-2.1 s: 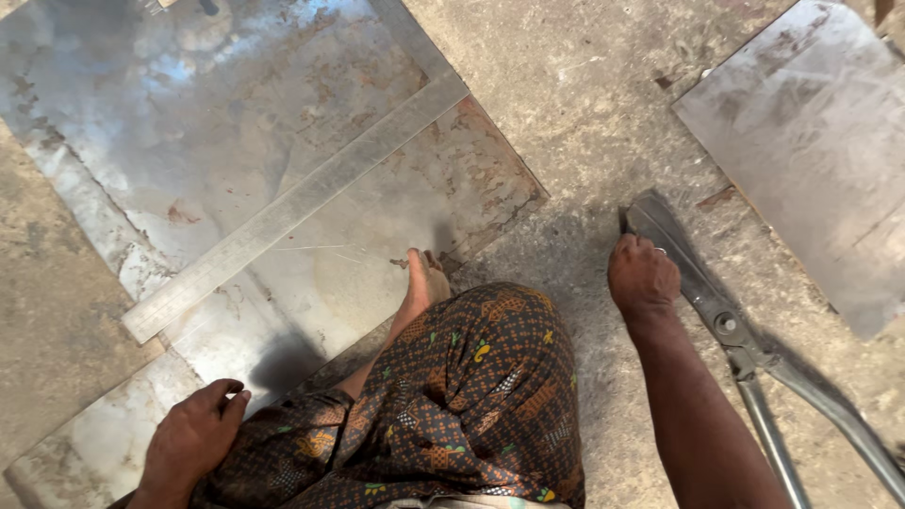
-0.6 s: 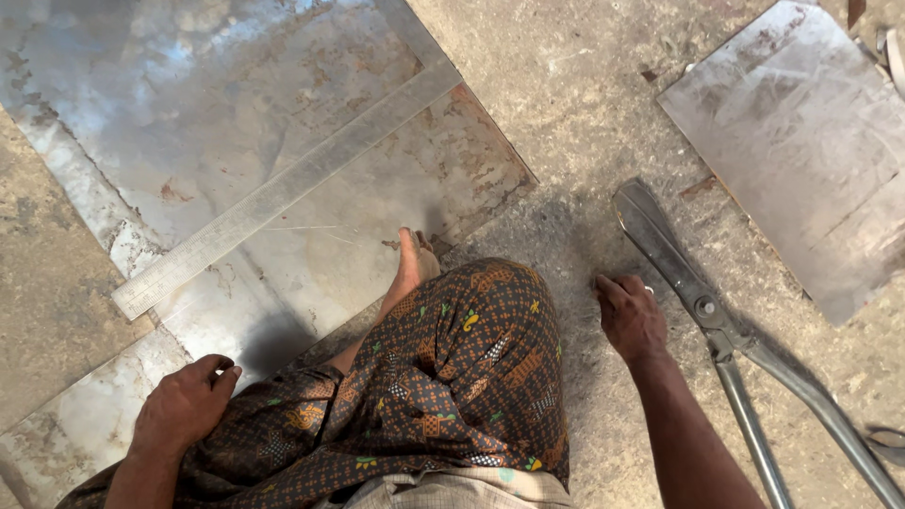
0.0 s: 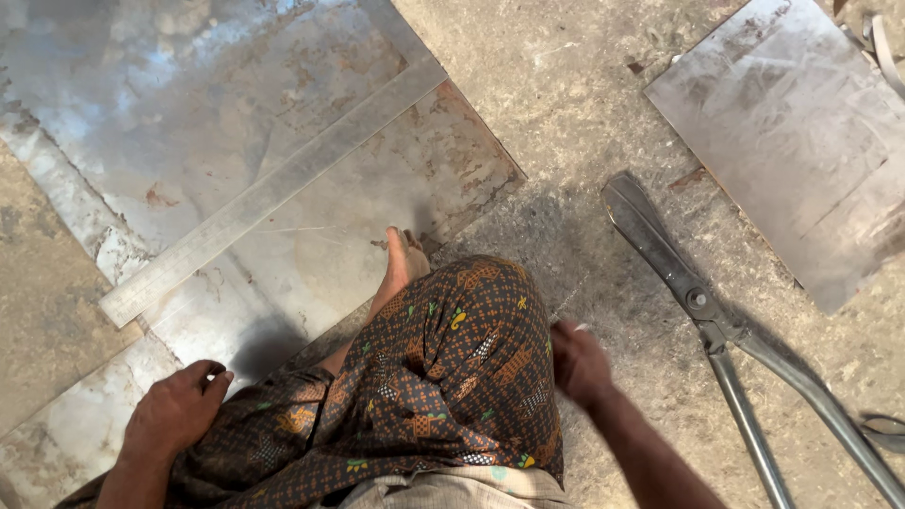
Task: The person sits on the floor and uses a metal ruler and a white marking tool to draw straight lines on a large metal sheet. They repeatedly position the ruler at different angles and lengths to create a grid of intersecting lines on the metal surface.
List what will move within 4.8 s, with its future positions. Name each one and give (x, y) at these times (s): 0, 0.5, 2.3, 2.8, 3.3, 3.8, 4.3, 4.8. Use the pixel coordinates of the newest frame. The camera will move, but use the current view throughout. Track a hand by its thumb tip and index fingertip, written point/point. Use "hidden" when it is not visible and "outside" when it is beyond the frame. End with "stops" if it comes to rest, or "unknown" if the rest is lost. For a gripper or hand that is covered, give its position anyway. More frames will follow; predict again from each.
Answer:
L-shaped steel square ruler: (276, 191) (276, 191) (276, 191) (276, 191) (276, 191) (280, 244) (343, 253) (340, 254)
thin white-tipped marking scriber: (561, 311) (559, 332) hidden hidden hidden hidden hidden hidden
flat red blade strip: hidden hidden (278, 383) (361, 349) (471, 297) stops
left hand: (229, 376)/(219, 370) (230, 377)/(219, 372) (241, 397)/(246, 385) (269, 427)/(270, 388) (131, 387)/(94, 361) (132, 379)/(107, 349) (133, 397)/(97, 384) (123, 394)/(83, 384)

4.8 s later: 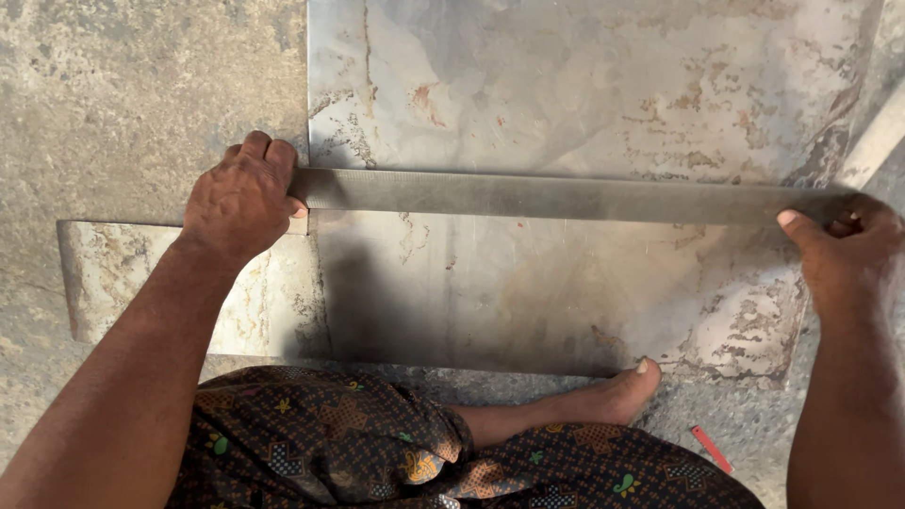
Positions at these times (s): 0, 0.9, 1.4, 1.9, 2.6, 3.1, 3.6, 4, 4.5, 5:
L-shaped steel square ruler: (566, 198) (594, 192) (783, 213) (784, 215) (742, 216) (766, 203) (616, 160) (733, 202) (686, 194) (613, 173)
left hand: (303, 205)/(274, 164) (284, 162)/(262, 108) (281, 133)/(255, 74) (279, 140)/(251, 81) (271, 132)/(244, 71) (271, 121)/(246, 62) (273, 125)/(246, 67) (268, 136)/(241, 82) (270, 145)/(244, 93) (279, 156)/(248, 108)
right hand: (789, 224)/(843, 206) (774, 221)/(795, 242) (809, 242)/(870, 241) (800, 239)/(864, 243) (767, 250)/(829, 249) (812, 232)/(823, 241) unknown

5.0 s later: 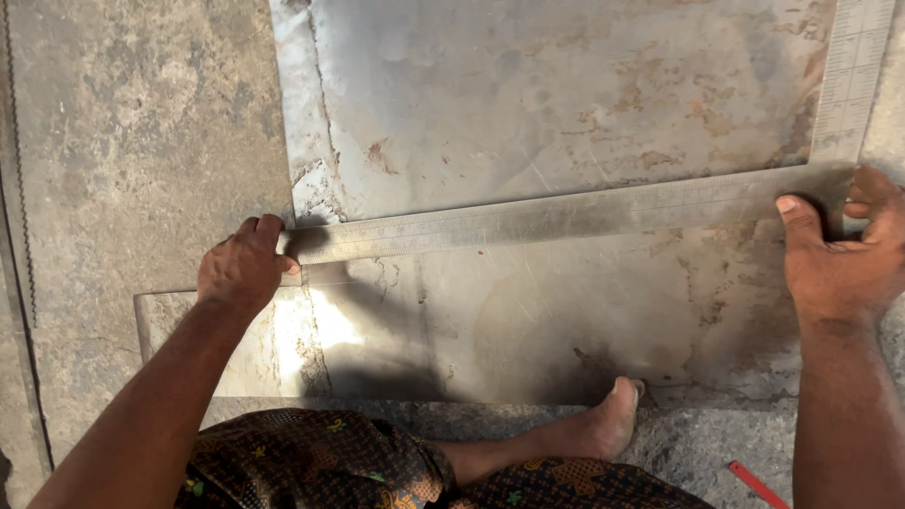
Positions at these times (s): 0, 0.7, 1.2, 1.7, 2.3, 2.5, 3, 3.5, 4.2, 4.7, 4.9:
L-shaped steel square ruler: (537, 219) (502, 233) (461, 230) (454, 230) (461, 227) (463, 227) (486, 224) (327, 258) (265, 288) (277, 279) (287, 275)
thin white-tipped marking scriber: hidden hidden (521, 236) (514, 245) (524, 254) (583, 175) (799, 134) (567, 150) (488, 221) (495, 214) (501, 232)
left hand: (295, 264)/(270, 234) (304, 275)/(287, 253) (298, 268)/(295, 247) (297, 275)/(294, 249) (299, 273)/(294, 249) (298, 272)/(293, 248) (291, 272)/(287, 254) (260, 303)/(239, 271) (267, 310)/(247, 272) (265, 302)/(247, 271) (268, 300)/(248, 267)
right hand: (785, 214)/(851, 190) (799, 181)/(814, 160) (520, 240)/(520, 228) (513, 253)/(518, 242) (528, 249)/(530, 244) (590, 187)/(596, 177) (792, 145)/(807, 130) (569, 157)/(575, 140) (487, 212)/(489, 205) (496, 214)/(497, 205) (499, 224)/(505, 216)

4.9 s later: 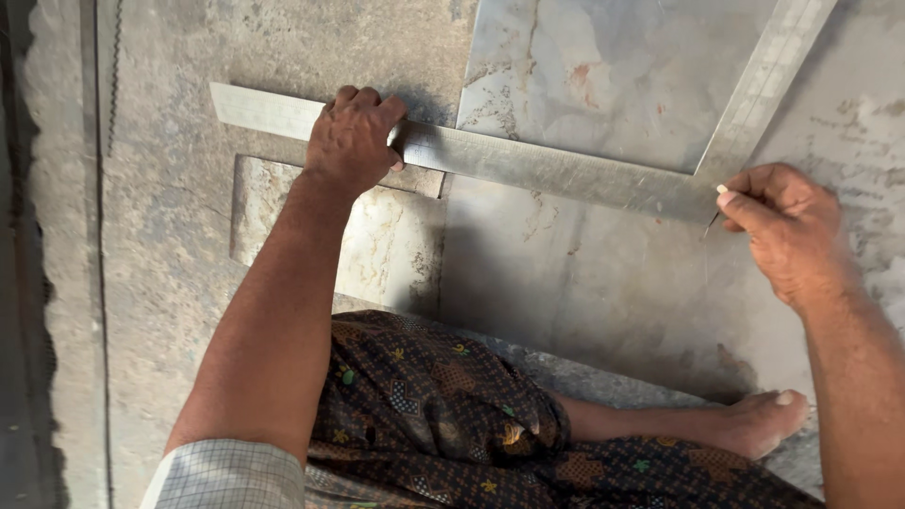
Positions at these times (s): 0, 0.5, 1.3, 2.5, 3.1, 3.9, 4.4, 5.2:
L-shaped steel square ruler: (445, 148) (469, 143) (449, 142) (439, 148) (456, 149) (439, 144) (448, 150) (475, 154)
thin white-tipped marking scriber: (717, 206) (733, 205) (719, 207) (533, 222) (529, 213) (502, 193) stops
left hand: (398, 165)/(392, 117) (402, 155)/(402, 105) (395, 149)/(394, 108) (394, 150)/(403, 109) (405, 152)/(407, 110) (401, 141)/(409, 105) (401, 151)/(407, 110) (409, 157)/(405, 114)
right hand: (725, 198)/(729, 191) (736, 201)/(742, 193) (732, 199)/(735, 192) (522, 224)/(531, 219) (530, 215)/(530, 204) (511, 200)/(514, 198) (510, 201)/(511, 199) (513, 196)/(517, 192)

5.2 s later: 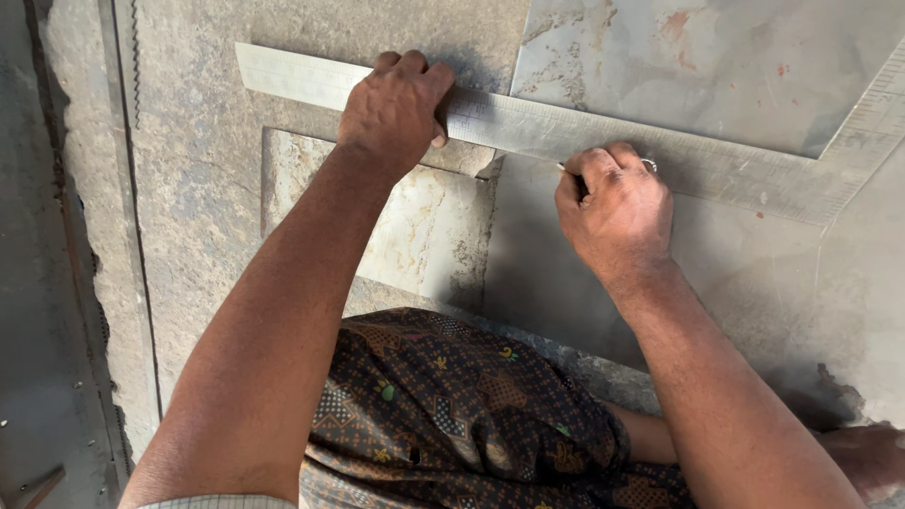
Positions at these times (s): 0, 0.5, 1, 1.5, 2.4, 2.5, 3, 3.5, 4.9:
L-shaped steel square ruler: (516, 124) (511, 117) (512, 111) (517, 109) (518, 111) (516, 109) (515, 111) (513, 111) (493, 102)
thin white-tipped marking scriber: (561, 167) (560, 168) (566, 149) (540, 149) (537, 150) (537, 150) (559, 143) (535, 148) (635, 444)
left hand: (440, 136)/(432, 85) (439, 133)/(431, 81) (439, 127)/(433, 77) (446, 125)/(442, 68) (434, 103)/(444, 65) (434, 105)/(443, 66) (428, 104)/(443, 65) (431, 98)/(445, 63) (425, 91)/(438, 58)
right hand: (569, 174)/(574, 169) (569, 174)/(574, 172) (581, 150)/(580, 142) (549, 152)/(550, 147) (546, 155)/(555, 156) (543, 158)/(554, 159) (566, 144)/(571, 142) (543, 149)/(550, 146) (649, 455)/(656, 431)

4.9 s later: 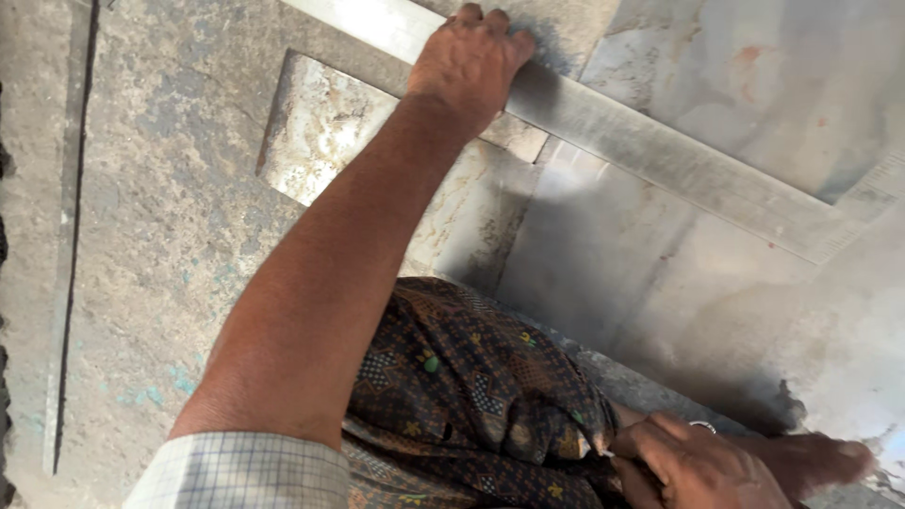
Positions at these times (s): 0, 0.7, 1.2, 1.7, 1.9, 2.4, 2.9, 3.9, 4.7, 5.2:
L-shaped steel square ruler: (552, 102) (534, 102) (505, 112) (499, 123) (503, 129) (538, 43) (541, 4) (851, 194) (728, 278) (728, 273)
thin white-tipped marking scriber: (608, 452) (646, 420) (612, 427) (600, 428) (595, 435) hidden hidden hidden hidden hidden
left hand: (490, 71)/(512, 42) (483, 93)/(494, 60) (467, 125)/(491, 80) (463, 124)/(485, 82) (459, 126)/(471, 97) (472, 40)/outside outside (777, 210)/(788, 148) (665, 282)/(701, 223) (680, 276)/(709, 213)
right hand: (620, 464)/(628, 444) (663, 434)/(664, 407) (631, 443)/(631, 425) (612, 442)/(619, 429) (604, 449)/(623, 440) (673, 393)/(649, 365) (722, 381)/(716, 355) (666, 391)/(669, 391) (656, 396)/(649, 370) (609, 345)/(603, 349)

